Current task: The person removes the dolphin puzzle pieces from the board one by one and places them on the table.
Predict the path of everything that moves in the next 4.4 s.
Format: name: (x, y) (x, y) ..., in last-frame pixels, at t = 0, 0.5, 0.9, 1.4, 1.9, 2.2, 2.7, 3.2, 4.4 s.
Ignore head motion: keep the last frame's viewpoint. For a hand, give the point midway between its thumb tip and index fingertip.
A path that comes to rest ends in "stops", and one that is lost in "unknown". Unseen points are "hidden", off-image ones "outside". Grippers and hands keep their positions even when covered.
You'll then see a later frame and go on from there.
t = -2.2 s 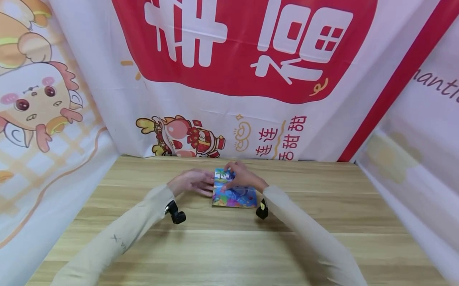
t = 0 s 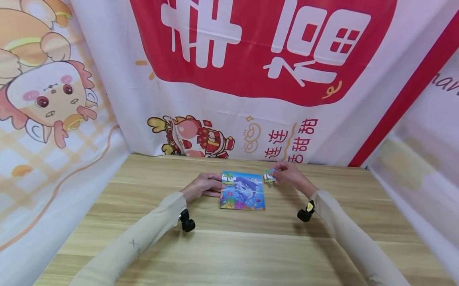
right hand: (268, 172) (269, 178) (267, 178) (265, 173) (252, 175) (240, 180) (235, 181) (235, 180) (240, 175)

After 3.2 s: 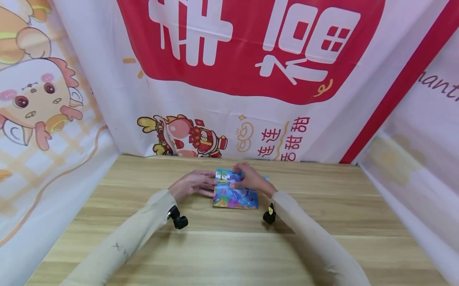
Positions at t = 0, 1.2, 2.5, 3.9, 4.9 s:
blue puzzle piece with dolphin back: (236, 176) (236, 175) (264, 172) (278, 180) (279, 180)
right hand: (229, 179) (233, 175) (262, 169) (275, 177) (270, 171)

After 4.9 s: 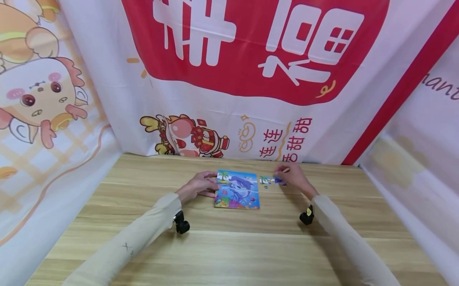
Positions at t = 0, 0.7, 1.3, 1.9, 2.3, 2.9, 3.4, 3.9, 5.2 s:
light blue puzzle corner piece: (250, 178) (250, 178) (251, 177) (250, 178) (250, 177) (251, 174) (268, 171) (287, 173) (296, 182)
right hand: (272, 172) (251, 175) (244, 180) (243, 180) (244, 176) (249, 172) (265, 170) (284, 172) (295, 179)

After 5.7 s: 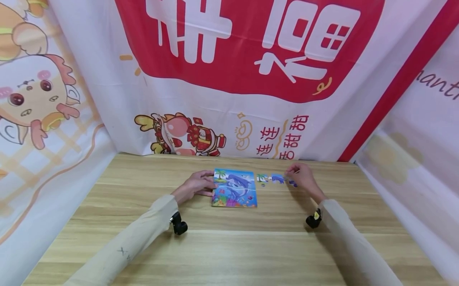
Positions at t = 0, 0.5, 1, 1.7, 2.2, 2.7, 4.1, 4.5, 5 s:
blue and yellow puzzle edge piece: (220, 185) (220, 185) (220, 185) (221, 185) (223, 185) (226, 184) (265, 191) stops
right hand: (283, 172) (252, 177) (224, 182) (220, 186) (224, 181) (227, 179) (266, 188) stops

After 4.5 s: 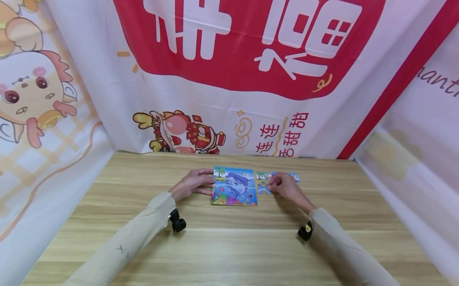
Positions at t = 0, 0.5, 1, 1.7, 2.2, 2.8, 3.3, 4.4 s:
puzzle center piece with dolphin face: (235, 184) (235, 184) (235, 184) (235, 184) (233, 184) (233, 183) (234, 181) (252, 182)
right hand: (266, 185) (264, 184) (250, 182) (228, 184) (228, 183) (228, 182) (231, 179) (250, 174)

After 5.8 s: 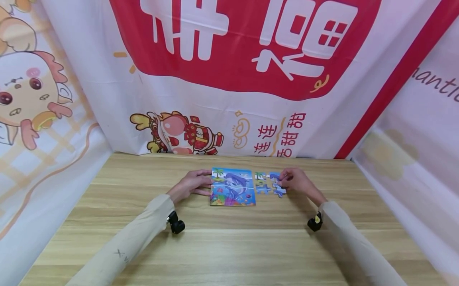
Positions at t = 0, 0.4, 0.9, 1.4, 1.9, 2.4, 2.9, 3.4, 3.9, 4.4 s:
right hand: (276, 181) (276, 181) (275, 177) (262, 176) (238, 183) (239, 187) (239, 186) (239, 185) (242, 181) (244, 182)

